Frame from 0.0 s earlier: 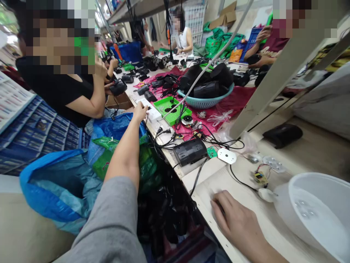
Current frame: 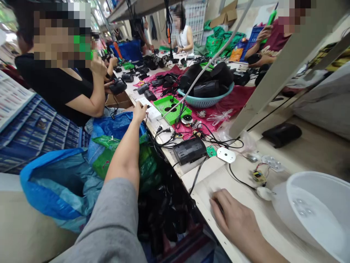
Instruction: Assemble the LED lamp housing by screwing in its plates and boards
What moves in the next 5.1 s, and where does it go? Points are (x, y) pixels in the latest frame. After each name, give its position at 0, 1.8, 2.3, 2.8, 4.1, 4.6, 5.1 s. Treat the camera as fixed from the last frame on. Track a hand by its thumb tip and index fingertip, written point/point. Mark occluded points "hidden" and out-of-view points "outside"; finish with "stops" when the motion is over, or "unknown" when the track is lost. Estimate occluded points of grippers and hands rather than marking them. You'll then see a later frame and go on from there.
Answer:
black power cord with plug: (159, 132) hidden outside hidden hidden hidden hidden

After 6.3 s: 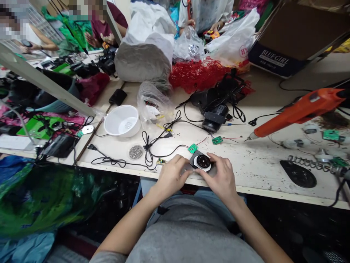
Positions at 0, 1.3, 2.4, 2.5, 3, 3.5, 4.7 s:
orange electric screwdriver: (298, 113) (279, 156) (250, 153) (251, 153) (273, 159) (292, 164) (327, 167)
black round cap: (203, 161) (203, 165) (202, 164) (201, 164) (199, 163) (170, 150) (170, 150)
oval metal plate: (186, 168) hidden hidden hidden hidden (196, 170) (196, 170)
left hand: (190, 170)/(191, 165) (210, 177)/(205, 160) (211, 176)/(205, 162) (212, 178)/(205, 163) (205, 173)/(200, 155) (174, 156)/(171, 145) (207, 176)/(205, 165)
right hand: (197, 166)/(205, 154) (302, 174)/(221, 127) (284, 170)/(222, 142) (281, 168)/(223, 143) unknown

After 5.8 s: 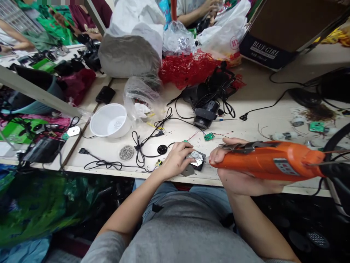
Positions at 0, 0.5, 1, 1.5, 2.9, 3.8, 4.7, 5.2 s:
orange electric screwdriver: (268, 161) (261, 155) (244, 152) (245, 150) (246, 154) (245, 152) (224, 145) (213, 141)
small silver motor: (195, 155) (195, 156) (194, 156) (193, 155) (194, 157) (194, 156) (191, 156) (187, 157)
left hand: (195, 159)/(196, 152) (194, 160)/(196, 153) (195, 160)/(197, 153) (195, 160)/(198, 153) (196, 163)/(194, 166) (196, 163)/(193, 165) (189, 163)/(192, 162) (189, 163)/(190, 164)
right hand: (291, 181)/(229, 140) (286, 174)/(227, 138) (270, 167)/(214, 140) (274, 173)/(214, 139) (270, 169)/(217, 142) (261, 157)/(209, 142) unknown

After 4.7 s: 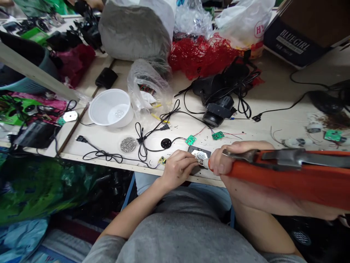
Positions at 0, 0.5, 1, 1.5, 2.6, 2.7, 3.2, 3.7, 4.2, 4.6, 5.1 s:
orange electric screwdriver: (241, 148) (220, 143) (217, 139) hidden (231, 148) (232, 147) (218, 148) (228, 164) (285, 167) (321, 136) outside
left hand: (197, 162)/(199, 162) (195, 162)/(196, 163) (193, 158)/(194, 159) (191, 157)/(191, 158) (162, 143)/(162, 144) (142, 137)/(141, 139) (129, 141)/(128, 143) (188, 155)/(188, 152) (138, 141)/(140, 143) (171, 148)/(171, 138) (197, 157)/(204, 151)

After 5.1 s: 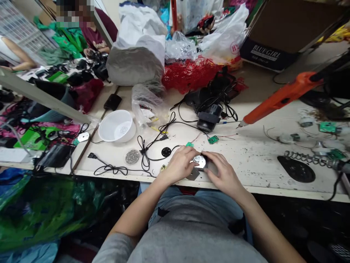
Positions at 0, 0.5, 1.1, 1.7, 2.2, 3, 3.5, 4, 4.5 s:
oval metal plate: (192, 174) (192, 174) (192, 174) (192, 174) (192, 174) (206, 159) (197, 161) stops
oval metal plate: (200, 162) (199, 161) (212, 153) hidden hidden hidden hidden hidden hidden
small silver motor: (197, 159) (192, 168) (188, 166) (188, 165) (177, 159) (170, 162) (194, 187) (193, 185) (191, 183)
small wired driver board: (163, 169) (163, 169) (163, 169) (163, 169) (170, 169) (182, 170) hidden hidden hidden
left hand: (196, 162)/(201, 156) (194, 171)/(195, 163) (191, 170)/(191, 163) (190, 167)/(190, 162) (182, 162)/(180, 156) (174, 166)/(171, 158) (194, 189)/(201, 184) (196, 192)/(200, 184) (196, 190)/(198, 183)
right hand: (207, 166)/(202, 153) (206, 165)/(196, 154) (216, 155)/(218, 153) unknown

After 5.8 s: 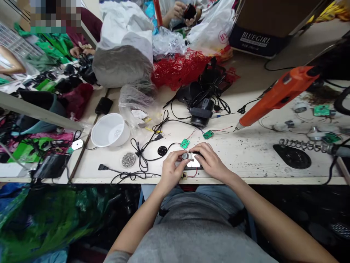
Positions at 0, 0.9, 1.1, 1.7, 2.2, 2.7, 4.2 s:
orange electric screwdriver: (275, 97) (275, 97) (275, 97) (275, 97) (275, 97) (275, 97) (299, 125)
small silver motor: (185, 156) (189, 157) (193, 156) (193, 159) (190, 160) (190, 159) (192, 158)
left hand: (189, 159)/(188, 153) (191, 160)/(192, 153) (192, 159)/(194, 150) (192, 166)/(192, 158) (190, 168)/(187, 158) (190, 162)/(189, 154) (123, 159)/(123, 160)
right hand: (195, 154)/(189, 152) (195, 154)/(192, 152) (198, 154)/(193, 152) (196, 158)/(186, 153) (194, 161)/(187, 159) (193, 161)/(186, 158) (251, 132)/(254, 119)

